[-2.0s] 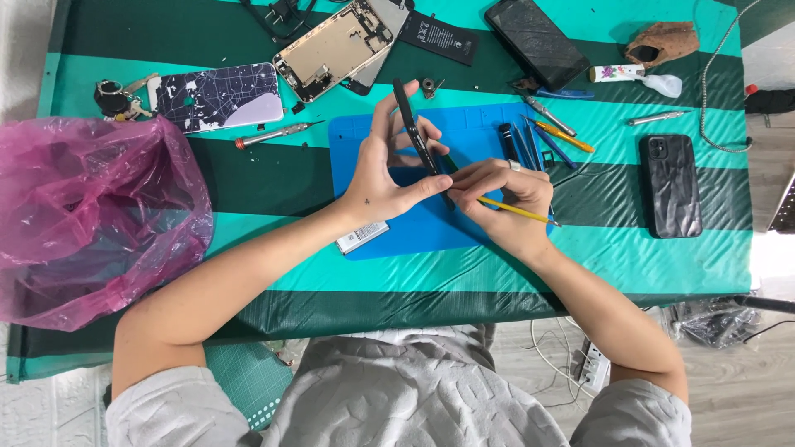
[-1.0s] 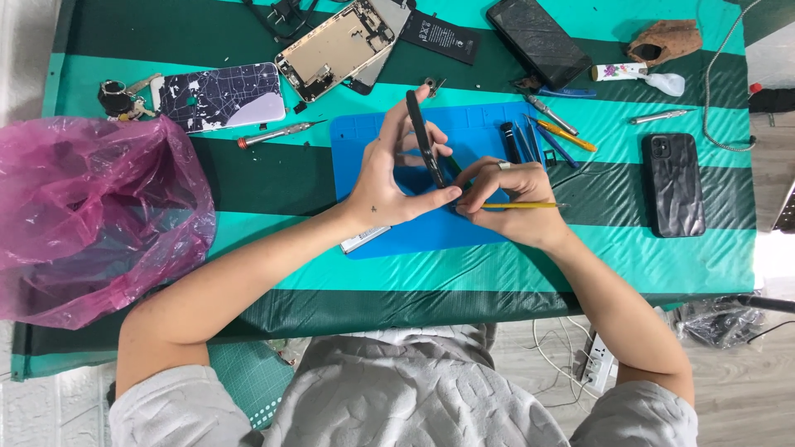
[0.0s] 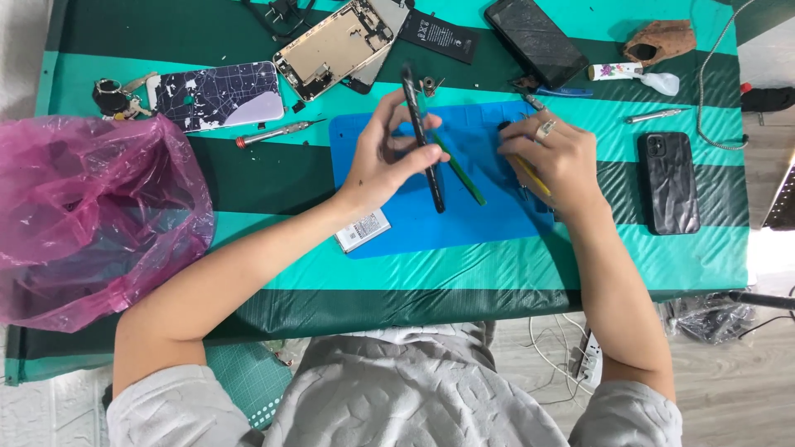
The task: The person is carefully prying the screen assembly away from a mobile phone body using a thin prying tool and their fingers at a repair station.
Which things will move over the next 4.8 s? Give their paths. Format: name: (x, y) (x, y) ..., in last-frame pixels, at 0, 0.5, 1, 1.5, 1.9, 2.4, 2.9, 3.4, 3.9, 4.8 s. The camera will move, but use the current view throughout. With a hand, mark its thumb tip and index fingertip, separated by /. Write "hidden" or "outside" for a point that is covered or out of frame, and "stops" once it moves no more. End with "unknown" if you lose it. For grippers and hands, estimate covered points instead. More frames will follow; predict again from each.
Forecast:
black phone with loosened screen: (424, 142) (439, 146) (458, 161) (459, 160) (458, 161) (455, 159) (433, 144) (465, 121) stops
thin yellow prying tool: (530, 173) (509, 186) stops
left hand: (439, 150)/(422, 92) (457, 185)/(430, 90) (468, 220)/(456, 114) (468, 214)/(453, 116) (469, 212)/(454, 116) (465, 207)/(451, 114) (442, 154)/(415, 79) (468, 205)/(456, 97) (466, 211)/(461, 110) (461, 205)/(462, 109)
right hand: (506, 135)/(504, 153) (450, 197)/(460, 131) (453, 220)/(449, 143) (460, 217)/(451, 146) (459, 217)/(447, 145) (459, 215)/(445, 146) (456, 214)/(445, 132) (460, 202)/(461, 117) (459, 198)/(465, 114) (458, 198)/(473, 102)

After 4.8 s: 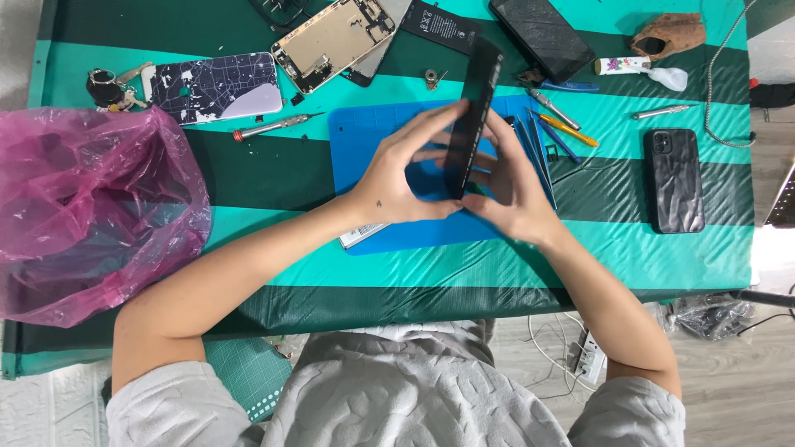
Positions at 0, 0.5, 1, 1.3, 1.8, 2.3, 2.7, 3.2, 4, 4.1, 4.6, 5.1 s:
black phone with loosened screen: (472, 119) (474, 135) (482, 154) (483, 152) (483, 152) (485, 155) (484, 149) (478, 169) stops
left hand: (463, 203)/(465, 104) (471, 206)/(468, 109) (474, 212)/(479, 115) (473, 209)/(477, 113) (472, 204)/(470, 108) (470, 205)/(472, 112) (466, 198)/(467, 105) (468, 210)/(477, 119) (457, 212)/(468, 120) stops
right hand: (460, 195)/(477, 97) (460, 190)/(483, 109) (463, 201)/(478, 131) (465, 200)/(480, 132) (464, 197)/(486, 130) (471, 198)/(497, 115) (466, 191)/(540, 102) (470, 210)/(515, 165) (475, 207)/(530, 142) (473, 207)/(525, 143) (482, 206)/(533, 153) (488, 208)/(545, 156)

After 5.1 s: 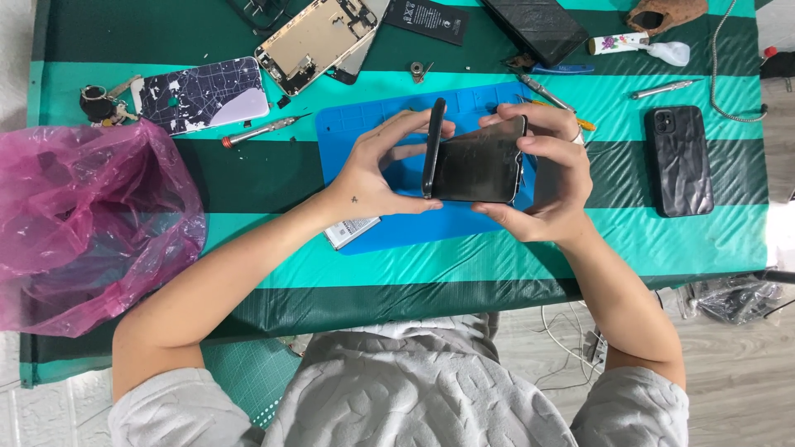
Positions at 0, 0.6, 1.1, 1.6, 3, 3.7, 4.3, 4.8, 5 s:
black phone with loosened screen: (463, 159) (465, 156) (462, 159) (457, 158) (367, 202) (366, 186) (384, 217) stops
left hand: (446, 205)/(444, 113) (446, 205)/(441, 110) (446, 206)/(440, 117) (444, 220)/(451, 132) (361, 138)/(388, 135) (344, 135)/(358, 126) (364, 149)/(373, 129) (359, 150)/(378, 145) (358, 150)/(376, 145)
right hand: (472, 202)/(524, 146) (478, 202)/(535, 144) (483, 205)/(545, 147) (477, 197)/(518, 127) (411, 212)/(364, 179) (442, 182)/(434, 111) (413, 210)/(407, 187) (409, 206)/(410, 189) (412, 210)/(414, 189)

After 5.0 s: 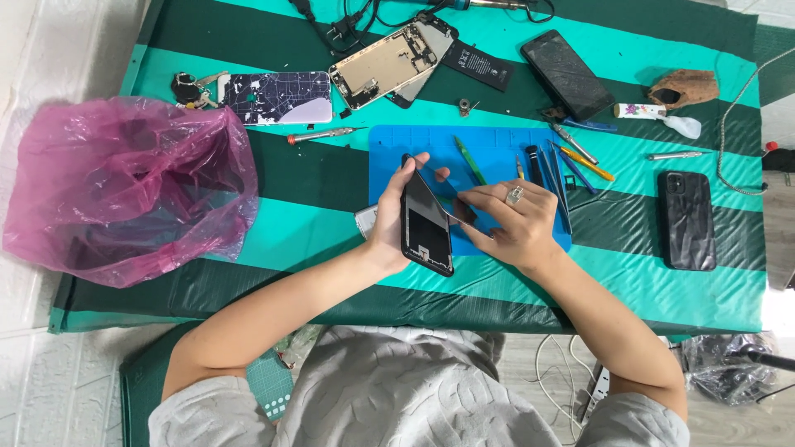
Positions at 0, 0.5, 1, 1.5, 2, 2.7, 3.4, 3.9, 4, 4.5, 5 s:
black phone with loosened screen: (431, 220) (439, 216) (436, 212) (422, 161) (428, 168) (431, 178) (440, 190) (440, 190) (440, 190) (437, 195) (438, 197)
thin yellow prying tool: (522, 178) (522, 178) (522, 178) (522, 178) (512, 181) (487, 173) hidden hidden hidden hidden hidden
left hand: (411, 162)/(426, 161) (419, 157)/(439, 154) (412, 155)/(434, 153) (389, 113)/(410, 108) (394, 117)/(419, 116) (397, 125)/(427, 129) (404, 136)/(433, 140) (406, 138)/(434, 142) (405, 139)/(432, 143) (409, 138)/(434, 147) (411, 140)/(435, 150)
right hand: (456, 217)/(460, 199) (455, 210)/(460, 196) (457, 211)/(454, 195) (562, 170)/(572, 175) (528, 194)/(536, 194) (492, 184)/(492, 181) (465, 199)/(469, 189) (471, 199)/(476, 204) (472, 199)/(477, 207) (477, 198)/(478, 208) (477, 195)/(473, 204)

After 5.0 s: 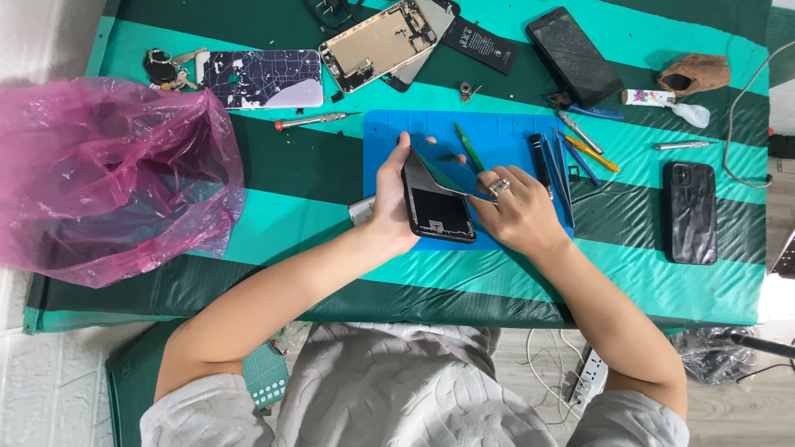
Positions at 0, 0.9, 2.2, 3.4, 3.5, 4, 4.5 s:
black phone with loosened screen: (437, 191) (454, 197) (451, 182) (445, 188) (449, 178) (454, 155) (473, 194)
thin yellow prying tool: hidden hidden hidden (615, 162) (651, 157) (554, 110) (528, 114)
left hand: (409, 130)/(434, 141) (422, 135)/(440, 128) (403, 168)/(419, 123) (424, 123)/(484, 134) (403, 174)/(475, 119) (469, 211)/(465, 133) (479, 221)/(476, 147)
right hand: (479, 190)/(475, 199) (502, 172)/(498, 192) (486, 171)/(484, 174) (611, 167)/(573, 182) (622, 144)/(584, 150) (454, 225)/(497, 113) (468, 232)/(490, 143)

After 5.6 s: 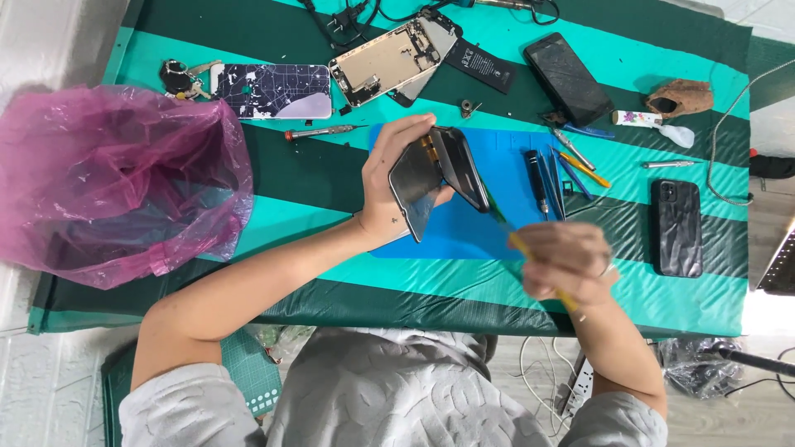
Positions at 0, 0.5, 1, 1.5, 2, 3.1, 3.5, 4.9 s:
black phone with loosened screen: (437, 178) (440, 185) (438, 197) (444, 203) (444, 207) (448, 201) stops
thin yellow prying tool: (542, 269) (463, 245) (448, 206) stops
left hand: (458, 176)/(431, 122) (464, 187)/(435, 128) (460, 194)/(436, 132) (463, 195)/(442, 134) stops
right hand: (532, 273)/(527, 269) (459, 248)/(454, 248) (453, 256)/(444, 231) (461, 242)/(448, 233) (469, 263)/(455, 238) (470, 220)/(471, 230) (468, 230)/(455, 233) (457, 226)/(452, 234)

